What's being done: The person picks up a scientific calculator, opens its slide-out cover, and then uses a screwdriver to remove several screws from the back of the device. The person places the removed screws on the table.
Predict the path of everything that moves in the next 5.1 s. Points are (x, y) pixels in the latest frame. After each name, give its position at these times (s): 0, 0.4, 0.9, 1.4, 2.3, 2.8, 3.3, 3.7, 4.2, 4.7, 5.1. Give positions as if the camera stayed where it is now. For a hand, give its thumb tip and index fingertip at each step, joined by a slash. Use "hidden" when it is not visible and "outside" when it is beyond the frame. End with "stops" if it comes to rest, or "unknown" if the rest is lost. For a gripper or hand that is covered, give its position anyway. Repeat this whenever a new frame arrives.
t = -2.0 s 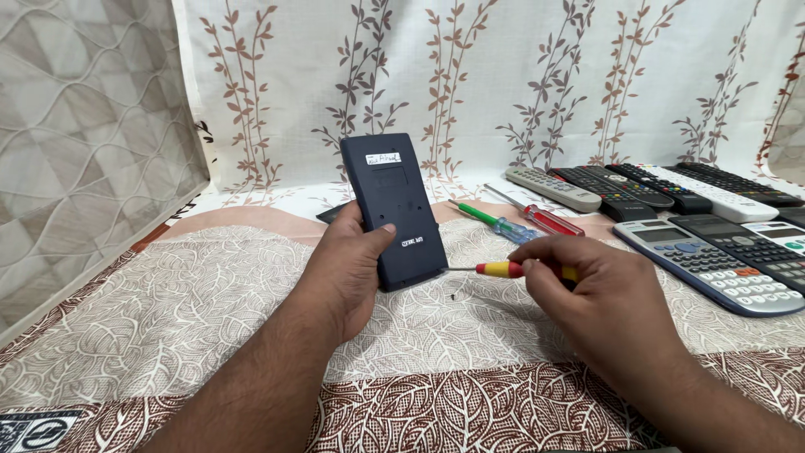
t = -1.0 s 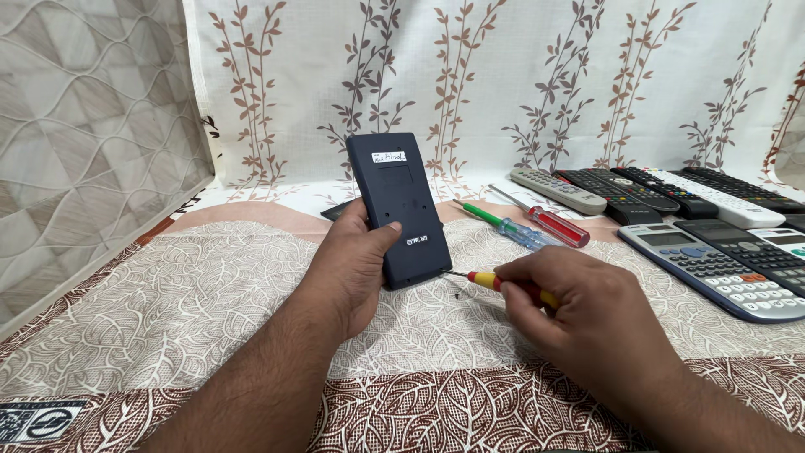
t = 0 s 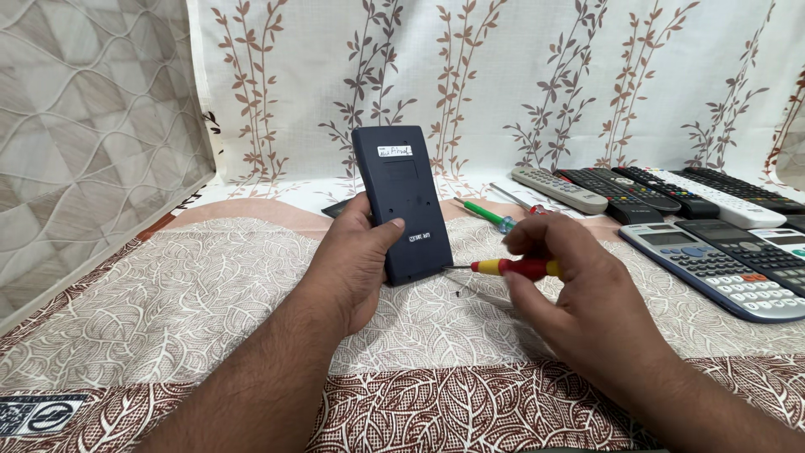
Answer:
dark blue scientific calculator: (402, 205) (403, 204) (404, 204) (403, 201) (379, 189) (401, 195) (400, 201) (416, 199) (420, 204) stops
red and yellow screwdriver: (503, 267) (504, 266) (504, 269) (509, 277) (521, 255) (516, 265) (509, 259) (524, 227) (505, 228) (472, 226) (470, 220)
tiny black screw: hidden hidden hidden (443, 274) (448, 277) (448, 277) (448, 277) (460, 277) (465, 289) stops
left hand: (402, 214)/(399, 198) (402, 212)/(399, 196) (402, 219)/(400, 195) (401, 213)/(398, 196) (383, 215)/(378, 186) (397, 244)/(400, 192) (404, 236)/(398, 197) (406, 246)/(406, 194) (416, 236)/(405, 196) stops
right hand: (503, 273)/(512, 238) (497, 264)/(510, 221) (514, 272)/(527, 241) (520, 284)/(515, 248) (520, 257)/(534, 242) (520, 273)/(532, 260) (514, 269)/(521, 253) (540, 250)/(536, 233) (527, 250)/(518, 227) (492, 244)/(484, 227) (482, 232)/(483, 213)

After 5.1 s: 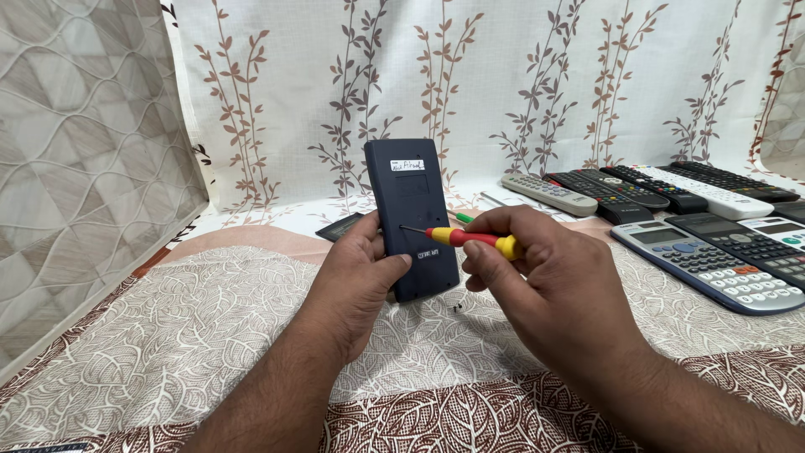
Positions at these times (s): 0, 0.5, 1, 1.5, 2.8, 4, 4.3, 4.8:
red and yellow screwdriver: (459, 238) (460, 220) (461, 222) (458, 225) (458, 228) (457, 226) (458, 229) (447, 227)
left hand: (408, 256)/(397, 214) (409, 256)/(398, 210) (410, 256)/(404, 209) (411, 258)/(407, 214) (411, 260)/(407, 214) (404, 239)/(411, 216) stops
right hand: (472, 249)/(472, 229) (481, 217)/(481, 222) (476, 208)/(483, 232) (456, 229)/(472, 222) (472, 241)/(469, 230) (475, 234)/(466, 228) (468, 228)/(482, 218) (469, 238)/(462, 236)

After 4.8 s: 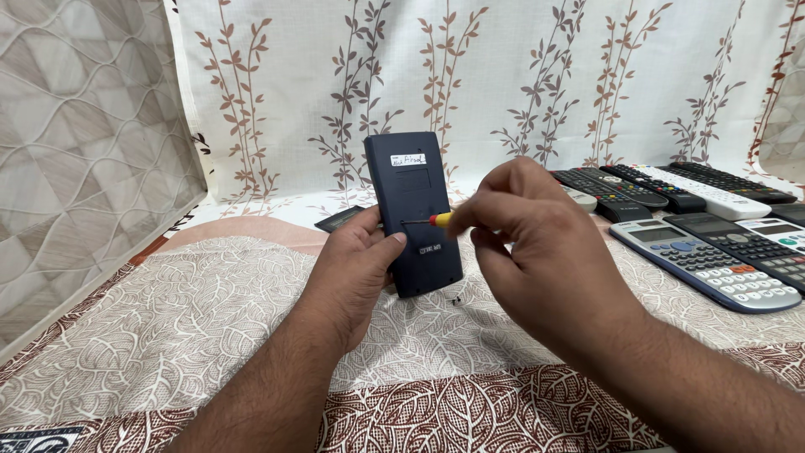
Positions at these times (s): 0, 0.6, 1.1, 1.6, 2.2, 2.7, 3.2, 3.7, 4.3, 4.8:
red and yellow screwdriver: (448, 220) (450, 223) (456, 221) (458, 222) (453, 221) (459, 224) (462, 227) (462, 229) (464, 230) (478, 239)
right hand: (470, 231)/(463, 229) (473, 235)/(463, 239) (471, 224)/(471, 219) (474, 229)/(476, 228) (474, 230)/(466, 228) (480, 227)/(480, 224) (485, 228)/(492, 224) (478, 235)/(479, 222) (496, 246)/(484, 237) (503, 245)/(494, 235)

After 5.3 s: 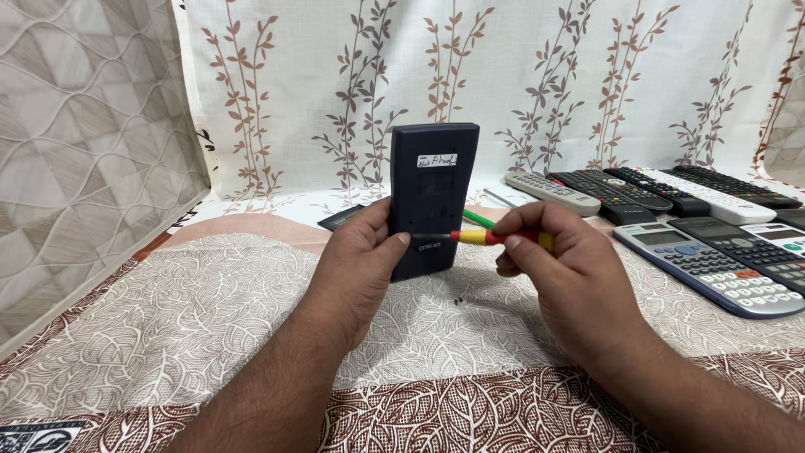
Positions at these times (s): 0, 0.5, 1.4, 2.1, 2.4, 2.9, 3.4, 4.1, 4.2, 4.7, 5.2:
dark blue scientific calculator: (430, 201) (414, 202) (398, 210) (397, 212) (398, 213) (397, 213) (400, 210) (400, 209) (399, 209) stops
red and yellow screwdriver: (485, 237) (502, 235) (482, 245) (469, 279) (467, 279) (465, 281) (460, 286) (459, 286) (459, 287) (447, 290) (460, 284)
left hand: (403, 239)/(411, 204) (397, 230)/(400, 204) (385, 229)/(381, 203) (385, 223)/(377, 208) (385, 224)/(376, 209) (386, 226)/(374, 210) (389, 229)/(383, 204) (393, 226)/(383, 204) (390, 229)/(383, 203) (386, 230)/(379, 204) (394, 232)/(375, 206)
right hand: (510, 239)/(495, 234) (527, 232)/(514, 229) (494, 256)/(493, 241) (479, 285)/(481, 273) (476, 285)/(480, 272) (466, 287)/(480, 279) (465, 290)/(480, 284) (454, 293)/(487, 289) (458, 291)/(483, 287) (458, 320)/(460, 295) (469, 288)/(472, 250)

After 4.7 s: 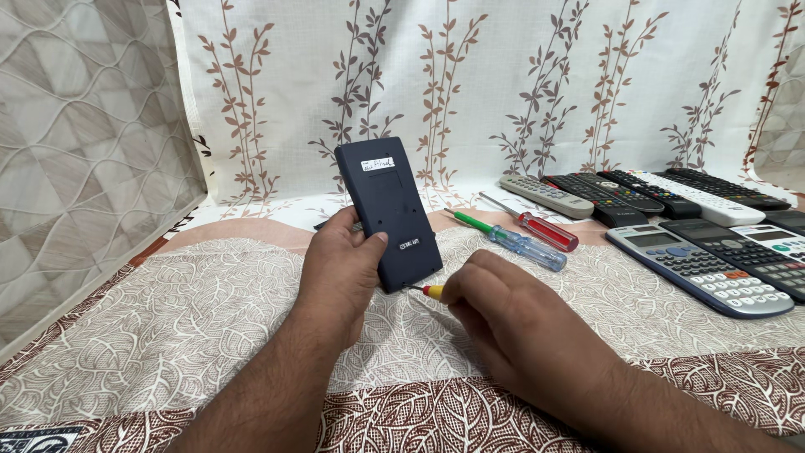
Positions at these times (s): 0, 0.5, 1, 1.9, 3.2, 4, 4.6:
red and yellow screwdriver: (441, 293) (454, 287) (455, 281) (458, 277) stops
left hand: (382, 234)/(375, 209) (390, 237)/(371, 211) (393, 253)/(376, 211) stops
right hand: (452, 323)/(454, 299) (463, 291)/(466, 254) (462, 289)/(467, 264) (470, 288)/(469, 262) (474, 287)/(475, 276) (476, 297)/(472, 290) (473, 288)/(473, 276)

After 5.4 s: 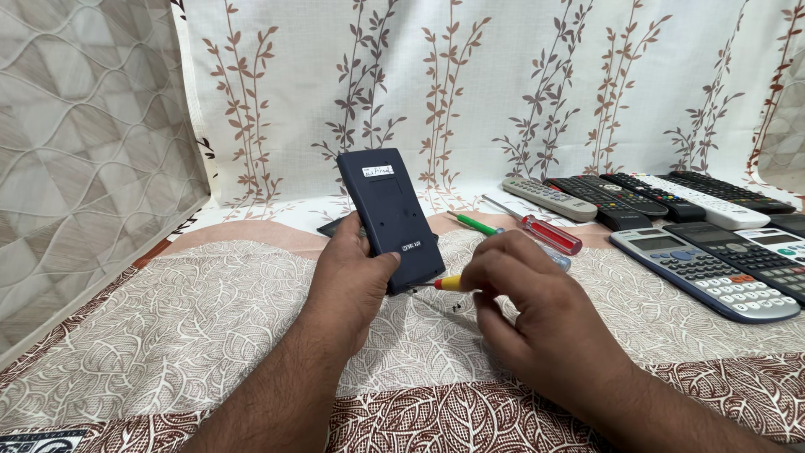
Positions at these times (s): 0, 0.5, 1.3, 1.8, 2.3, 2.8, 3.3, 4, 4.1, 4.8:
dark blue scientific calculator: (391, 220) (392, 218) (392, 219) (392, 218) (394, 217) (393, 219) (369, 208) (371, 213) stops
red and yellow screwdriver: (458, 283) (467, 280) (473, 279) (473, 279) (465, 270) (426, 338) (444, 335) (456, 278) stops
left hand: (395, 253)/(371, 215) (394, 254)/(366, 214) (395, 254)/(367, 214) (395, 254)/(369, 214) (395, 251)/(372, 211) (393, 250)/(371, 214) (375, 248)/(354, 208) stops
right hand: (472, 302)/(471, 285) (474, 279)/(482, 269) (480, 275)/(487, 274) (485, 265)/(489, 271) (476, 268)/(471, 252) (442, 327)/(446, 309) (455, 346)/(438, 322) (474, 281)/(464, 274) stops

